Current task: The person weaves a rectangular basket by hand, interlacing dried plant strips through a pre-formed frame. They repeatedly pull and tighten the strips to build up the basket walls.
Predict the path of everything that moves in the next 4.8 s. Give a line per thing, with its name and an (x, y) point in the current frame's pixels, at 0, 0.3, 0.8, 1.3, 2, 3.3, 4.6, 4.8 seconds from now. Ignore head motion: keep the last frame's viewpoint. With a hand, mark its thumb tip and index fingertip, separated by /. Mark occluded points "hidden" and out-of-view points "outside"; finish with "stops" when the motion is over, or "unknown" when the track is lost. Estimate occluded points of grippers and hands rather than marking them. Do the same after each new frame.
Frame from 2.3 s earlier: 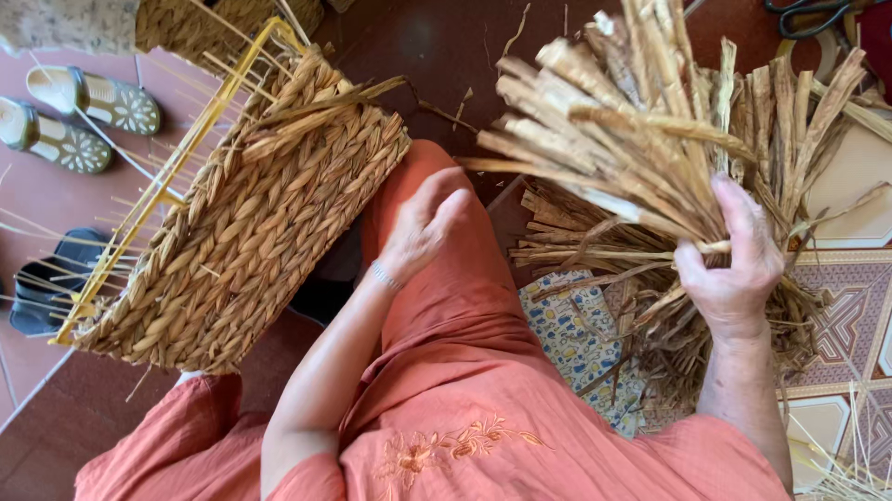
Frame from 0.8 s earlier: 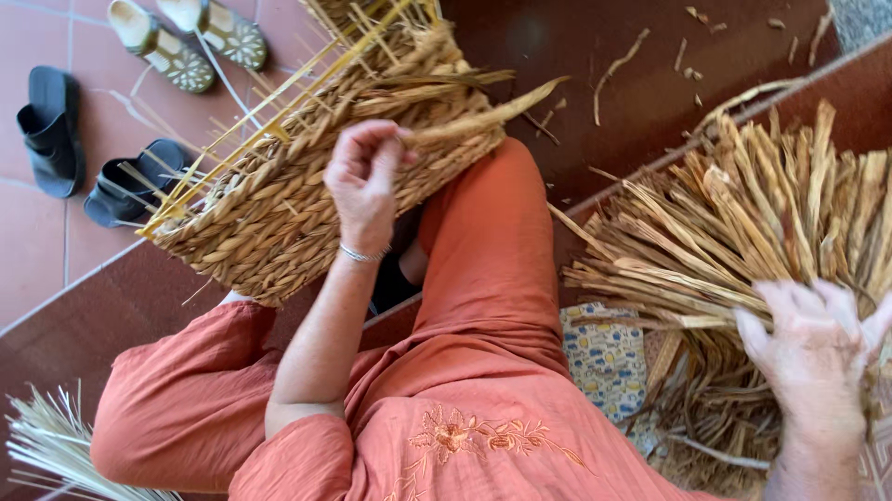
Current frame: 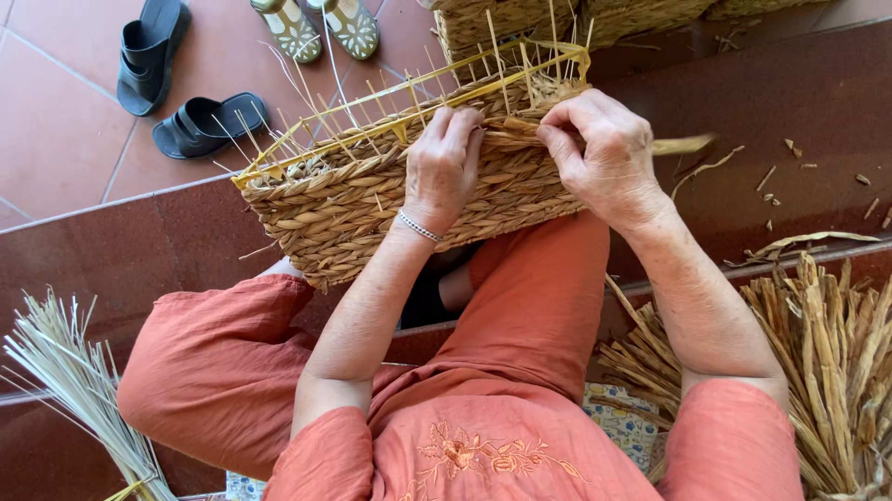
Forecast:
dried plant strip: (599, 142) (577, 137) (591, 126) (580, 104) (594, 98) (577, 110) (580, 87) (628, 76)
left hand: (477, 131)/(475, 116) (476, 144)/(473, 145) (485, 120)/(483, 119) (487, 117)/(494, 104) (504, 152)/(513, 103) (515, 98)/(478, 41) (527, 126)/(526, 117) (531, 130)/(523, 129)
right hand: (544, 130)/(554, 131) (506, 131)/(526, 129) (497, 122)/(517, 121) (545, 143)/(555, 137) (541, 108)/(545, 98) (554, 119)/(577, 101) (549, 97)/(569, 86) (538, 95)/(572, 95)

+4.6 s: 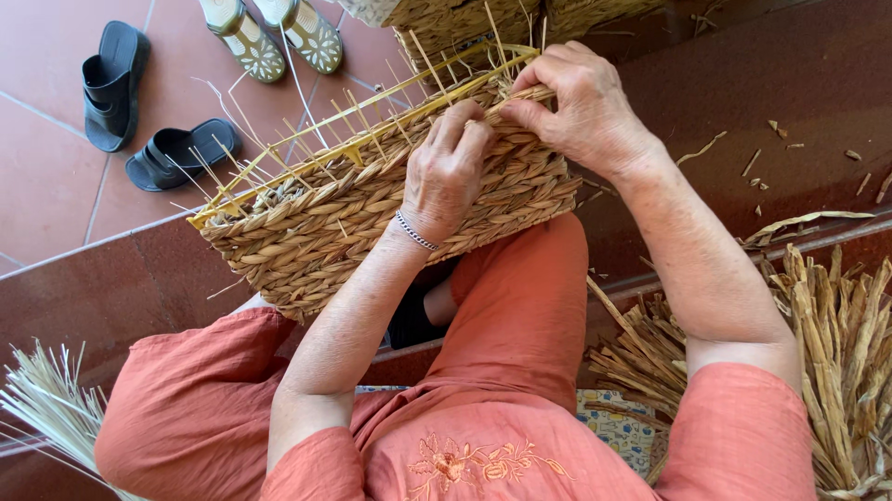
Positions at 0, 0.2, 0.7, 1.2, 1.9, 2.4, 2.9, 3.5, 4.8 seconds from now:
dried plant strip: (537, 95) (586, 79) (551, 106) (565, 100) (576, 86) (565, 130) (595, 124) (548, 31) (479, 143)
left hand: (486, 139)/(483, 131) (490, 143)/(481, 144) (497, 101)/(484, 69) (505, 126)/(527, 82) (523, 121)/(520, 118) (523, 82)/(510, 68) (527, 113)/(537, 89) (531, 79)/(524, 66) (474, 230)/(481, 188)
right hand: (507, 107)/(526, 93) (496, 104)/(532, 101) (541, 124)/(563, 104) (565, 132)/(573, 117) (542, 87)/(570, 75) (569, 102)/(578, 97) (588, 140)/(603, 120) (546, 60)/(552, 48) (558, 68)/(550, 49)

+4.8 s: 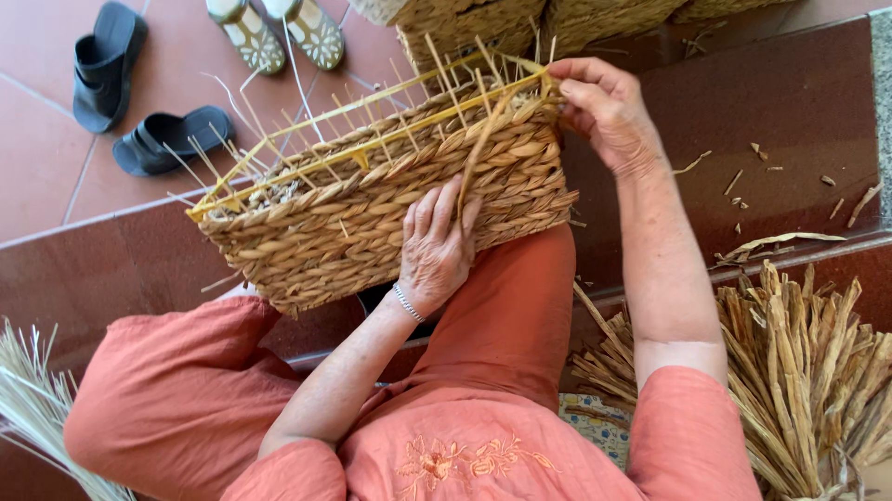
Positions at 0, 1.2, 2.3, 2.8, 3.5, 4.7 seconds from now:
rectangular woven basket: (387, 188) (381, 194) (384, 193) (390, 232) (411, 267) (379, 278)
dried plant strip: (478, 150) (569, 92) (545, 91) (481, 211) (308, 308) (355, 311)
left hand: (468, 234)/(477, 194) (515, 123)/(521, 102) (557, 76)/(531, 101) (407, 151)/(399, 171) (285, 272)/(263, 260) (367, 301)/(349, 285)
right hand: (557, 85)/(551, 66) (607, 74)/(583, 75) (540, 67)/(540, 57) (473, 191)/(471, 183) (307, 333)/(300, 326) (359, 311)/(351, 302)

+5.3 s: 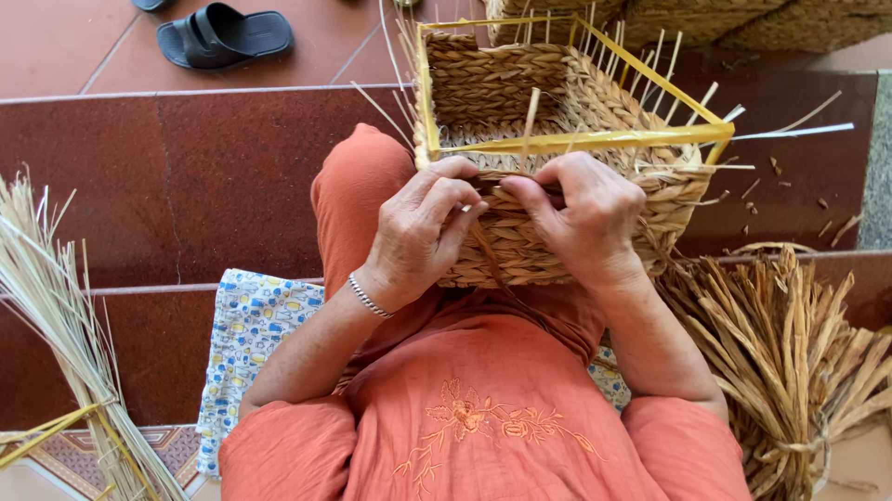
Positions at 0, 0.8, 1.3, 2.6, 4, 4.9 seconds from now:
rectangular woven basket: (551, 150) (546, 207) (541, 203) (558, 145) stops
dried plant strip: (495, 184) (510, 267) (502, 262) hidden hidden hidden
dried plant strip: hidden (719, 338) (700, 306) (495, 195) (524, 242) (487, 227)
left hand: (477, 205)/(467, 197) (437, 211)/(425, 189) (431, 207)/(419, 197) (465, 217)/(467, 208) (499, 169)/(513, 143) (493, 179)/(522, 173)
right hand: (503, 181)/(542, 185) (708, 320)/(719, 318) (689, 314)/(709, 316) (499, 195)/(511, 192) (550, 247)/(577, 236) (490, 208)/(513, 175)

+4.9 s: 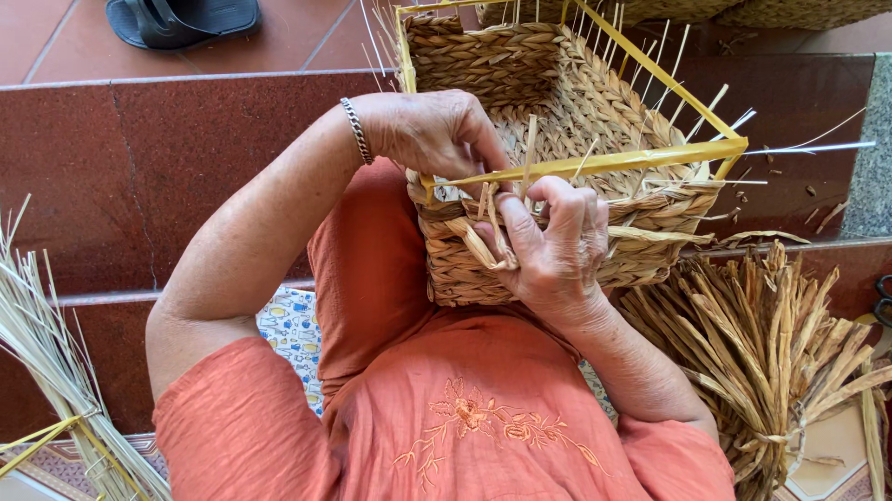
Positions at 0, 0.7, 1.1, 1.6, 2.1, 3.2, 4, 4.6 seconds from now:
rectangular woven basket: (557, 160) (556, 161) (556, 165) (551, 163) (557, 167) (533, 167) (537, 166) (547, 180)
dried plant strip: (481, 244) (545, 81) (533, 126) (541, 212) (539, 208) (518, 194) (534, 207) (571, 254)
left hand: (487, 193)/(515, 185) (535, 102)/(515, 118) (518, 181)/(502, 187) (544, 192)/(529, 183) (550, 181)/(581, 166) (450, 192)/(457, 140) (456, 203)/(477, 190) (493, 254)/(492, 223)
right hand: (483, 224)/(508, 194) (500, 219)/(492, 207) (497, 224)/(501, 219) (577, 216)/(588, 219) (567, 201)/(578, 182) (535, 204)/(545, 207) (552, 219)/(567, 226) (569, 283)/(600, 282)

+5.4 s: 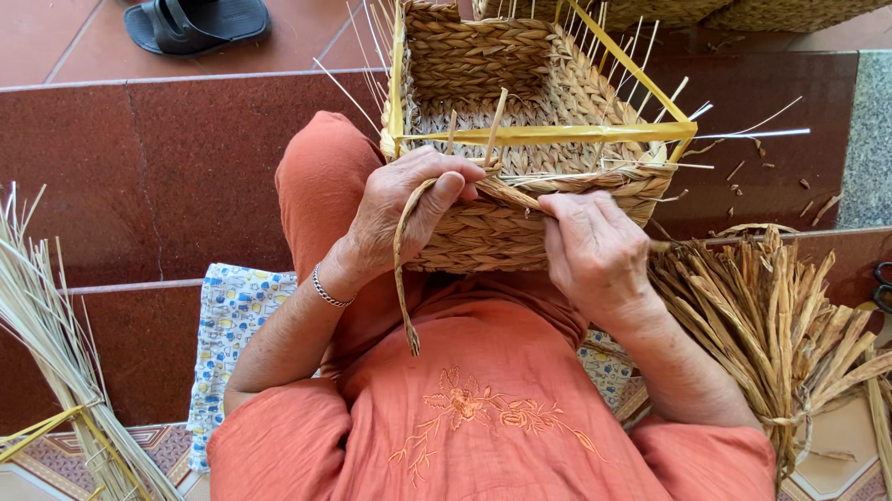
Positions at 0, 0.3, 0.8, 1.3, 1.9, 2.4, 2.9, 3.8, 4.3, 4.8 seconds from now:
rectangular woven basket: (523, 139) (522, 137) (526, 136) (528, 139) (516, 127) (511, 129) (505, 116) (509, 120) (518, 113) (509, 117)
dried plant strip: (527, 199) (536, 176) (539, 162) (663, 182) (639, 177) (545, 115) (502, 123) (403, 140) hidden hidden
left hand: (462, 178)/(473, 173) (458, 179)/(472, 174) (459, 193)/(471, 186) (416, 136)/(449, 112) (525, 167)/(544, 166) (467, 102)/(461, 103) unknown
right hand: (553, 213)/(549, 195) (558, 174)/(554, 159) (560, 154)/(563, 148) (549, 148)/(556, 152) (539, 151)/(559, 150) (496, 171)/(499, 151) (491, 169)/(474, 148) (487, 160)/(473, 127) (502, 122)/(489, 109) (506, 110)/(485, 89)

